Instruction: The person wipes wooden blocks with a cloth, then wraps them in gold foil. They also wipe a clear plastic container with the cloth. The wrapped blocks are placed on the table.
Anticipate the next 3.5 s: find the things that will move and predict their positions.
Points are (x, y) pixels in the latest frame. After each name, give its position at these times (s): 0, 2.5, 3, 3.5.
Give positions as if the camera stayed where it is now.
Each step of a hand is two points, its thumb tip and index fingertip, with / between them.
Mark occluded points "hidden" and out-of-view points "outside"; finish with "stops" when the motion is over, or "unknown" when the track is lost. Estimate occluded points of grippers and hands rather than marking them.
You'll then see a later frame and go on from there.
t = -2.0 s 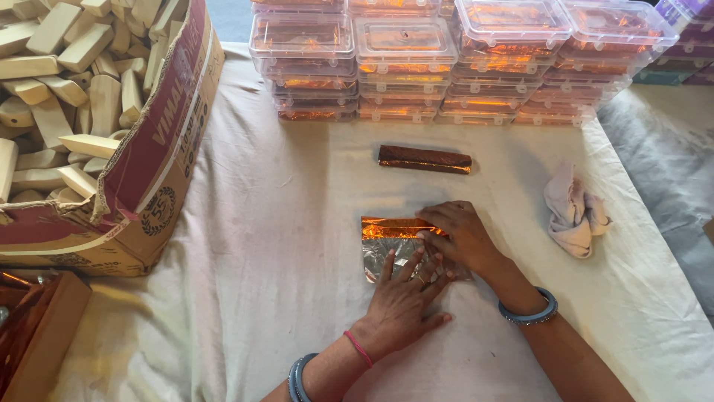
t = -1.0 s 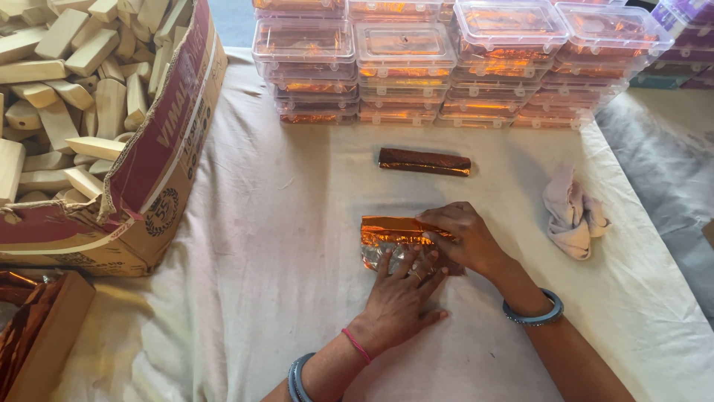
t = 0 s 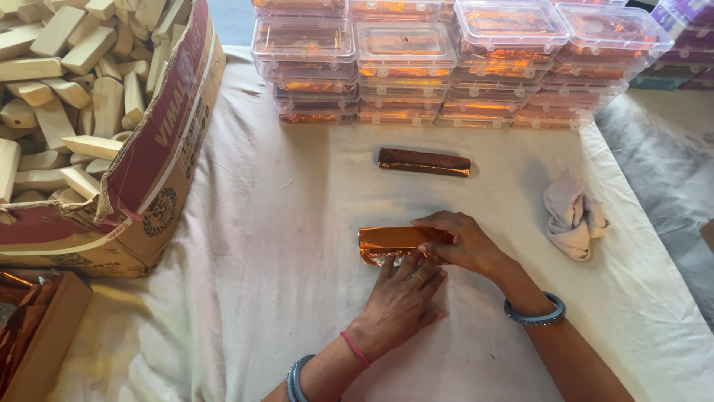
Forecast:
gold foil-wrapped block: (405, 240) (435, 191) stops
right hand: (422, 249)/(414, 222) (478, 217)/(491, 189) (473, 214)/(486, 186) (473, 221)/(482, 192)

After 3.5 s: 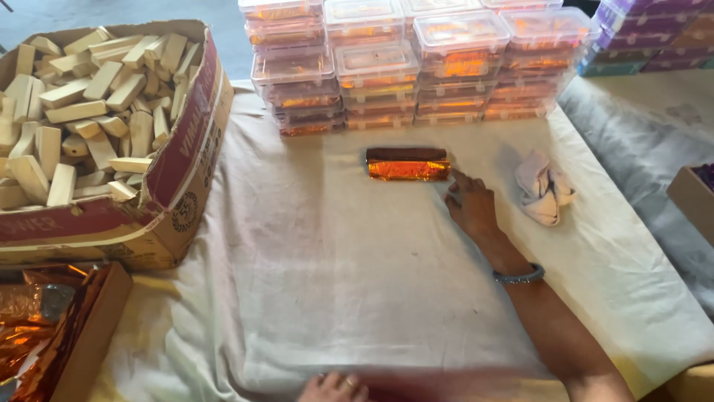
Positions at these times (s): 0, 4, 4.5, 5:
clear hinged plastic container: hidden (95, 343) (355, 218) (357, 203)
pale pink cloth: (542, 188) (542, 188) (542, 188) (533, 177)
left hand: (359, 396)/(367, 372) (177, 360)/(186, 332) (340, 196)/(334, 202) (354, 253)/(316, 187)
right hand: (447, 196)/(451, 170) (441, 154)/(450, 136) (449, 149)/(458, 131) (525, 199)/(536, 175)

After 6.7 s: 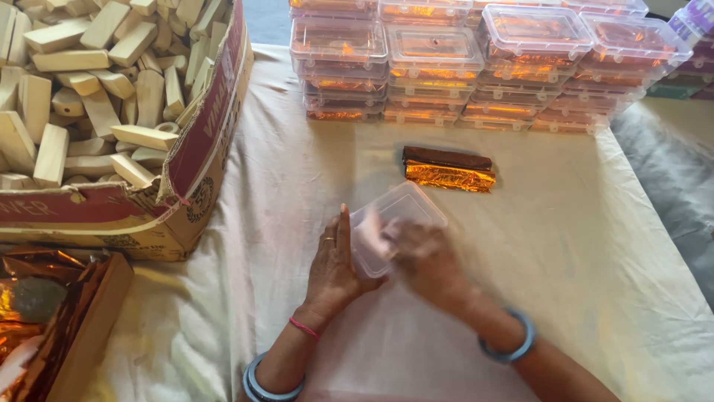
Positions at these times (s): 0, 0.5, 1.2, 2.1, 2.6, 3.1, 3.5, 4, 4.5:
clear hinged plastic container: (393, 228) (396, 226) (430, 237) (456, 260) (398, 222) (397, 222) (427, 212) (436, 241) (394, 222)
pale pink cloth: (375, 232) (411, 211) (592, 217) (571, 217) (571, 217) (571, 217) (571, 217) (571, 217) (545, 213)
left hand: (385, 281)/(340, 202) (395, 265)/(353, 218) (407, 296)/(402, 231) (456, 259)/(429, 204) (403, 227)/(374, 191) (401, 227)/(373, 193) (383, 229)/(391, 193) (391, 213)/(405, 202) (344, 196)/(364, 198)
right hand: (395, 259)/(385, 244) (429, 245)/(425, 216) (523, 191)/(530, 180) (486, 236)/(481, 181) (415, 270)/(432, 203) (424, 256)/(427, 223) (472, 219)/(466, 209) (477, 213)/(472, 214) (546, 234)/(547, 206)

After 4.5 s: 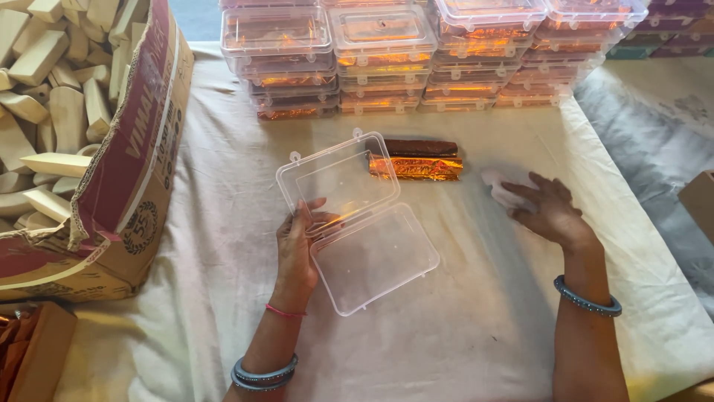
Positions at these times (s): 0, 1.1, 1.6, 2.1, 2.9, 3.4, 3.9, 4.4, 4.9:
clear hinged plastic container: (357, 223) (370, 238) (370, 239) (357, 232) (348, 219) (359, 205) (352, 201) (356, 203) (371, 207)
pale pink cloth: (511, 193) (327, 225) (308, 197) (326, 211) (357, 224) (342, 236) (339, 225) (346, 236) (340, 251)
left hand: (299, 203)/(322, 202) (310, 211)/(340, 189) (315, 211)/(343, 197) (305, 209)/(329, 186) (312, 204)/(311, 184) (325, 213)/(338, 200) (317, 217)/(322, 200) (325, 226)/(328, 203) (324, 229)/(334, 212)
right hand: (515, 214)/(514, 185) (355, 226)/(338, 209) (343, 215)/(326, 189) (359, 217)/(346, 196) (374, 248)/(364, 220) (360, 247)/(349, 218) (368, 227)/(347, 208) (364, 244)/(357, 212) (337, 286)/(331, 269)

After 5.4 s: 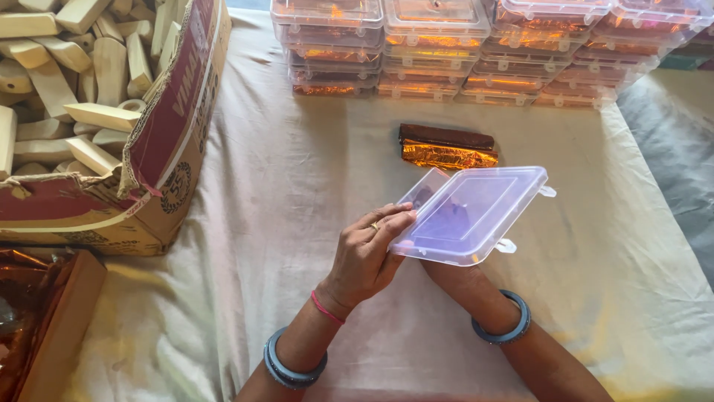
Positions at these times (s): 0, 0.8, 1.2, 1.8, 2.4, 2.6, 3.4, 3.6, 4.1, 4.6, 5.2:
clear hinged plastic container: (452, 212) (426, 185) (427, 186) (426, 198) (440, 208) (442, 219) (322, 165) (333, 171) (342, 174) (387, 194) (400, 204)
pale pink cloth: hidden hidden hidden hidden hidden hidden (429, 197) (414, 206) (423, 211) (435, 216) (422, 238)
left hand: (412, 237)/(412, 210) (382, 214)/(387, 194) (386, 215)/(390, 195) (387, 223)/(386, 196) (399, 226)/(400, 202) (401, 228)/(399, 200) (282, 179)/(302, 175) (296, 183)/(316, 176) (301, 184)/(323, 180) (344, 190)/(362, 193) (363, 194)/(379, 183)
right hand: (403, 231)/(404, 217) (406, 216)/(404, 192) (411, 211)/(413, 204) (380, 256)/(370, 247) (416, 223)/(426, 200) (406, 240)/(408, 214) (438, 196)/(429, 178) (413, 213)/(412, 183) (421, 218)/(420, 192) (465, 198)/(455, 179) (473, 235)/(464, 220)

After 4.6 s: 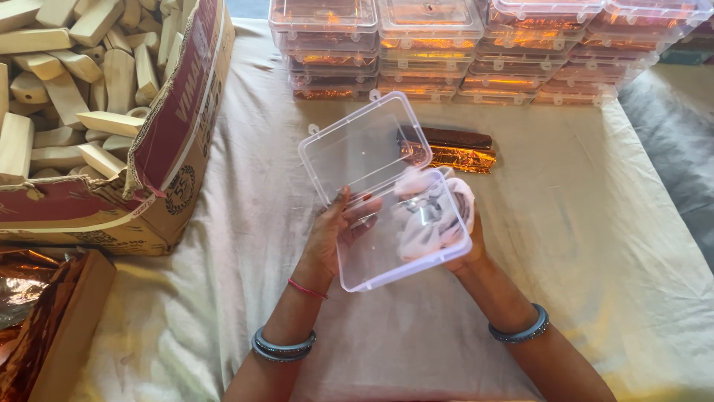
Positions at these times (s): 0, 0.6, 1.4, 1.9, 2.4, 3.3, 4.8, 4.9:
clear hinged plastic container: (385, 192) (397, 202) (361, 186) (352, 184) (376, 186) (350, 175) (382, 174) (388, 178)
pale pink cloth: (433, 213) (421, 235) (443, 200) (438, 189) (463, 179) (381, 248) (371, 248) (375, 245)
left hand: (343, 189)/(361, 192) (361, 192)/(377, 182) (322, 181)/(334, 178) (315, 190)/(333, 182) (356, 202)/(355, 183) (328, 191)/(335, 174) (363, 210)/(378, 205) (367, 211)/(385, 209)
right hand: (462, 195)/(452, 176) (472, 231)/(463, 217) (455, 204)/(446, 192) (430, 205)/(438, 178) (463, 190)/(466, 167) (386, 257)/(377, 246) (386, 259)/(378, 236) (388, 258)/(374, 239)

